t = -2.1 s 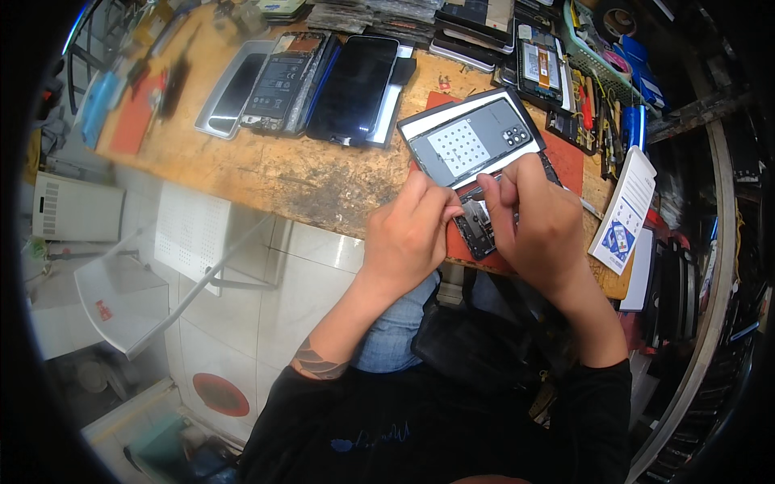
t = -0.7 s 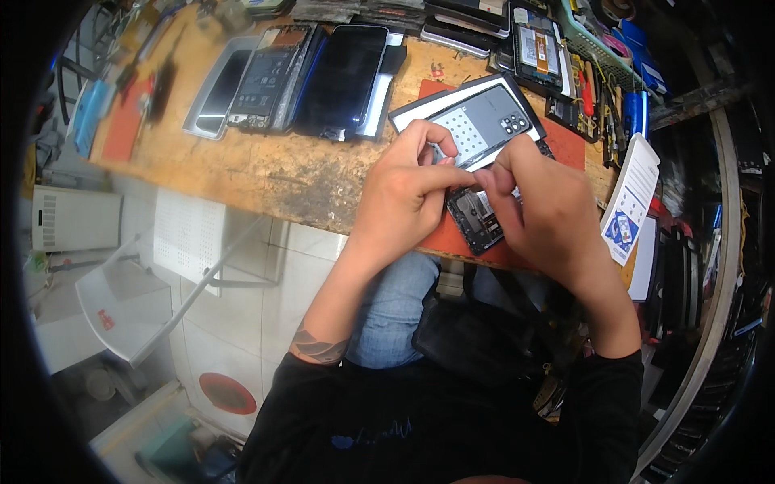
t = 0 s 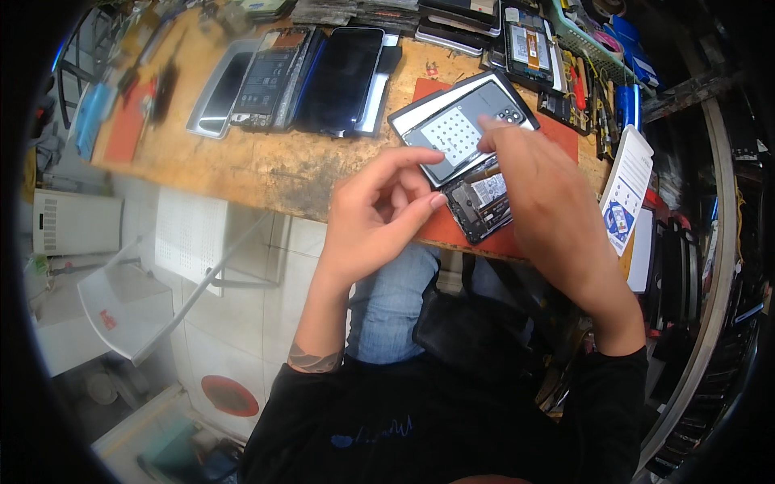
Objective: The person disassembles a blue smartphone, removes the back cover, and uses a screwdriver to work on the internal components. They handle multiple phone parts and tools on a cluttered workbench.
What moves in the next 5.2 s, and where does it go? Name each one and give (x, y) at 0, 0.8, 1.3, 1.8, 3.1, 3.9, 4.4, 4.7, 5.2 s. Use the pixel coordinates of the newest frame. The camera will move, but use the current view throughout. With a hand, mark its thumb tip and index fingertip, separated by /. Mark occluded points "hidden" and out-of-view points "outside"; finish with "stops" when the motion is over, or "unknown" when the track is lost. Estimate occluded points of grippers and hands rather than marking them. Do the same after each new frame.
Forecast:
gold precision screwdriver: (478, 164) (488, 167) (533, 253) (512, 258) (497, 232) (482, 234) (495, 231) (504, 216) (514, 218)
black phone speaker module: (465, 212) (465, 212) (465, 212) (465, 212) hidden (467, 218) (462, 218) (468, 206) (449, 134)
left hand: (432, 201)/(439, 162) (442, 190)/(449, 177) (453, 187)/(450, 179) (408, 158)/(419, 130) (455, 225)/(478, 208) (448, 227)/(470, 201) (437, 218)/(467, 196) (449, 221)/(472, 195) (445, 148)/(442, 119)
right hand: (488, 171)/(499, 154) (488, 182)/(494, 156) (526, 226)/(510, 200) (498, 261)/(480, 233) (474, 235)/(490, 221) (463, 236)/(476, 225) (475, 226)/(481, 227) (481, 217)/(479, 231) (491, 211)/(493, 208)

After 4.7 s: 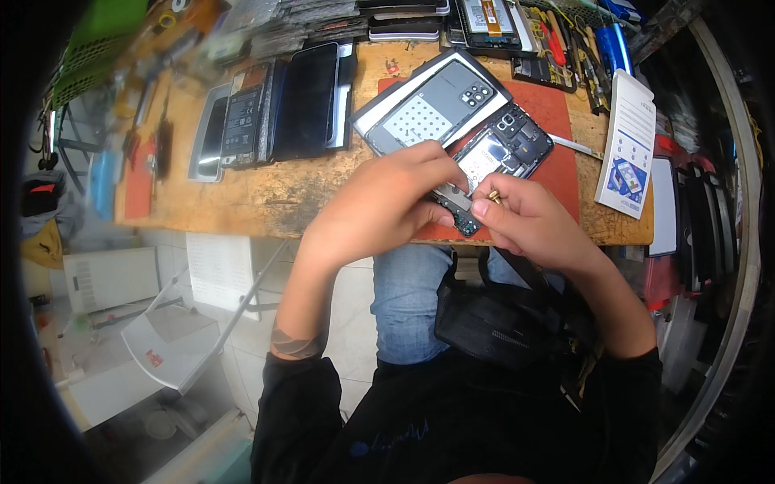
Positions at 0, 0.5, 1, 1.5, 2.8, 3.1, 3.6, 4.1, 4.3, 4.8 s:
gold precision screwdriver: (496, 200) (508, 199) (520, 183) (539, 216) (515, 201) (513, 196) (500, 191) (487, 187) (487, 191) (512, 182)
black phone speaker module: (454, 197) (409, 131) (400, 126) stops
left hand: (440, 215)/(456, 184) (409, 146)/(401, 117) (395, 142)/(384, 110) (429, 264)/(428, 251) (445, 252)/(455, 225) (441, 253)/(452, 225) (438, 250)/(449, 227) (439, 248)/(447, 227) (422, 242)/(424, 224) (447, 214)/(448, 202)
right hand: (470, 205)/(473, 219) (481, 197)/(485, 192) (498, 180)/(490, 183) (523, 166)/(510, 162) (498, 193)/(502, 173) (487, 190)/(496, 174) (462, 221)/(463, 201) (493, 202)/(491, 165) (505, 202)/(496, 166) (519, 179)/(520, 151)

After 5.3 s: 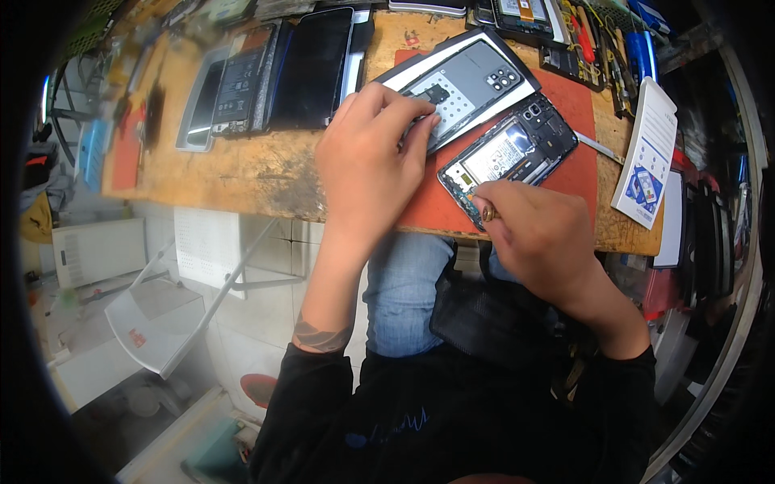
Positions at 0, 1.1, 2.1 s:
gold precision screwdriver: (489, 213) (535, 216) (499, 223)
left hand: (423, 119)/(424, 106) (399, 160)/(399, 146) (408, 159)/(409, 148)
right hand: (490, 213)/(490, 202) (523, 208)/(525, 188) (497, 218)/(498, 205)

